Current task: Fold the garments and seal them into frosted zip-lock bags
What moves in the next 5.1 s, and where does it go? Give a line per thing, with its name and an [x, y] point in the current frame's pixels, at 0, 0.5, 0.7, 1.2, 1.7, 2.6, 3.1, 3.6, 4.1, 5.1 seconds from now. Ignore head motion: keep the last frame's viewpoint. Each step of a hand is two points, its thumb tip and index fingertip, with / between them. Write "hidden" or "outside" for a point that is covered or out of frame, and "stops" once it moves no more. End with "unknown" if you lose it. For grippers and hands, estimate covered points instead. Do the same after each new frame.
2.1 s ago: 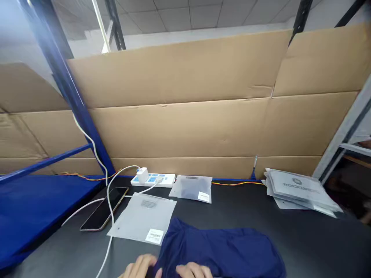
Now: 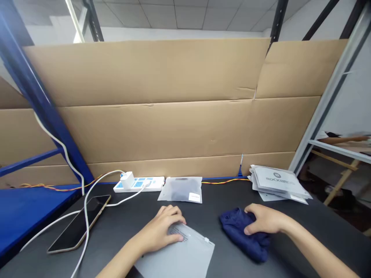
navy blue garment: [243, 234] [223, 211] [215, 214] [210, 216] [205, 220] [210, 242] [209, 260] [205, 261] [198, 259] [214, 219]
frosted zip-lock bag: [177, 255] [191, 248] [191, 251] [193, 251] [189, 251] [206, 259] [209, 257] [204, 256] [197, 253] [212, 215]
left hand: [180, 237]/[185, 227] [188, 220]/[191, 222] [190, 223]/[191, 227] [190, 220]/[192, 225] [188, 221]/[187, 223] [202, 249]/[202, 237] [199, 249]/[198, 247] [192, 261]/[198, 250] [195, 224]/[200, 233] [185, 208]/[192, 214]
right hand: [248, 230]/[243, 215] [225, 204]/[221, 197] [221, 206]/[214, 198] [216, 214]/[210, 202] [211, 227]/[204, 207] [218, 263]/[208, 239] [211, 226]/[207, 253] [212, 244]/[202, 232] [206, 236]/[201, 222] [233, 223]/[219, 208]

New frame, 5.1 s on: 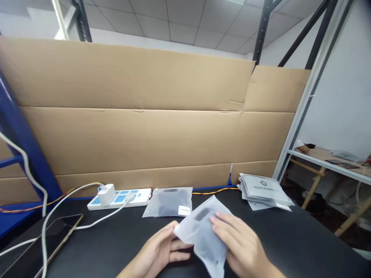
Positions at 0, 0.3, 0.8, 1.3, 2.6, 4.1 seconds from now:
frosted zip-lock bag: [206, 233] [264, 177] [265, 187] stops
frosted zip-lock bag: [169, 202] [169, 202] [169, 202] [169, 202] [169, 202] [212, 244]
left hand: [176, 226]/[183, 233] [180, 233]/[182, 237] [177, 245]/[183, 240] [185, 249]/[192, 237] [183, 244]/[190, 238] [191, 251]/[196, 243]
right hand: [227, 239]/[213, 224] [265, 185]/[259, 175] [227, 206]/[222, 201] [207, 206]/[204, 205] [208, 206]/[204, 205] [202, 218]/[201, 220]

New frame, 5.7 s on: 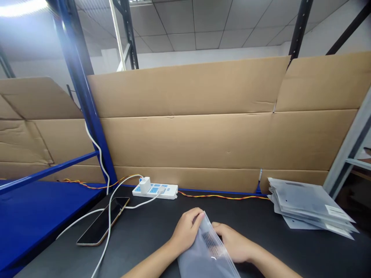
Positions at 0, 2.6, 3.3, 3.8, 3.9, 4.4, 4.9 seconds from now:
navy blue garment: [206, 259] [211, 270] [216, 271] [221, 271] [211, 259] [206, 256] [206, 256]
frosted zip-lock bag: [206, 253] [196, 202] stops
left hand: [202, 211]/[203, 221] [167, 256]/[172, 242] unknown
right hand: [210, 249]/[210, 243] [254, 264]/[252, 261] unknown

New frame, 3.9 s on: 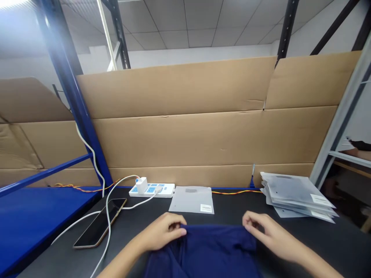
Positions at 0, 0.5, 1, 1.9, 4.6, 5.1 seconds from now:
navy blue garment: [209, 252] [203, 249] [203, 249] [203, 249] hidden [235, 255]
left hand: [185, 234]/[184, 235] [177, 200]/[177, 209] [178, 204]/[177, 212] [178, 203]/[178, 212] unknown
right hand: [246, 227]/[247, 232] [233, 203]/[235, 208] [235, 205]/[236, 209] [234, 208]/[236, 211] unknown

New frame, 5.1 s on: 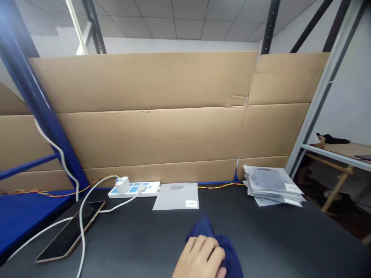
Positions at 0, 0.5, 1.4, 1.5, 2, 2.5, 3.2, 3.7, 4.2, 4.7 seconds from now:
navy blue garment: [216, 249] [211, 247] [245, 234] [240, 225] [223, 213] [218, 207] [202, 219] [204, 225] [202, 231] [202, 252]
frosted zip-lock bag: [177, 196] [180, 194] [176, 242] [178, 246] [178, 254] [194, 264] [192, 270] [197, 268] [199, 263] [197, 269]
left hand: [230, 268]/[227, 263] [181, 210]/[185, 206] [168, 223]/[175, 210] [171, 223]/[178, 213] [175, 223]/[178, 224] [187, 238]/[191, 241] [192, 234]/[188, 233] [188, 234]/[188, 230] [189, 230]/[191, 229] [194, 237]/[183, 254]

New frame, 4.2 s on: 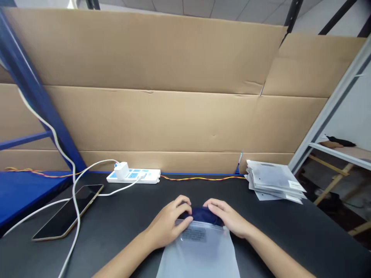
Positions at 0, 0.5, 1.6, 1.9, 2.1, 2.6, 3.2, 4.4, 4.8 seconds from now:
navy blue garment: [203, 220] [202, 240] [192, 258] [192, 258] [194, 255] [205, 231] hidden hidden hidden
frosted zip-lock bag: [198, 250] [197, 256] [188, 260] [189, 258] [192, 254] [204, 229] [267, 161] [276, 170] [276, 170]
left hand: [190, 218]/[192, 217] [195, 226]/[183, 241] [192, 219]/[195, 223] [197, 227]/[195, 232] [198, 225]/[196, 230] [189, 211]/[186, 218] [184, 200]/[186, 211] [185, 193]/[190, 188] [185, 192]/[190, 188]
right hand: [208, 206]/[204, 213] [211, 207]/[203, 228] [200, 228]/[197, 216] [197, 230]/[195, 215] [198, 228]/[197, 215] [218, 198]/[219, 188] [271, 176]/[266, 159] [203, 188]/[200, 181] [203, 191]/[200, 181]

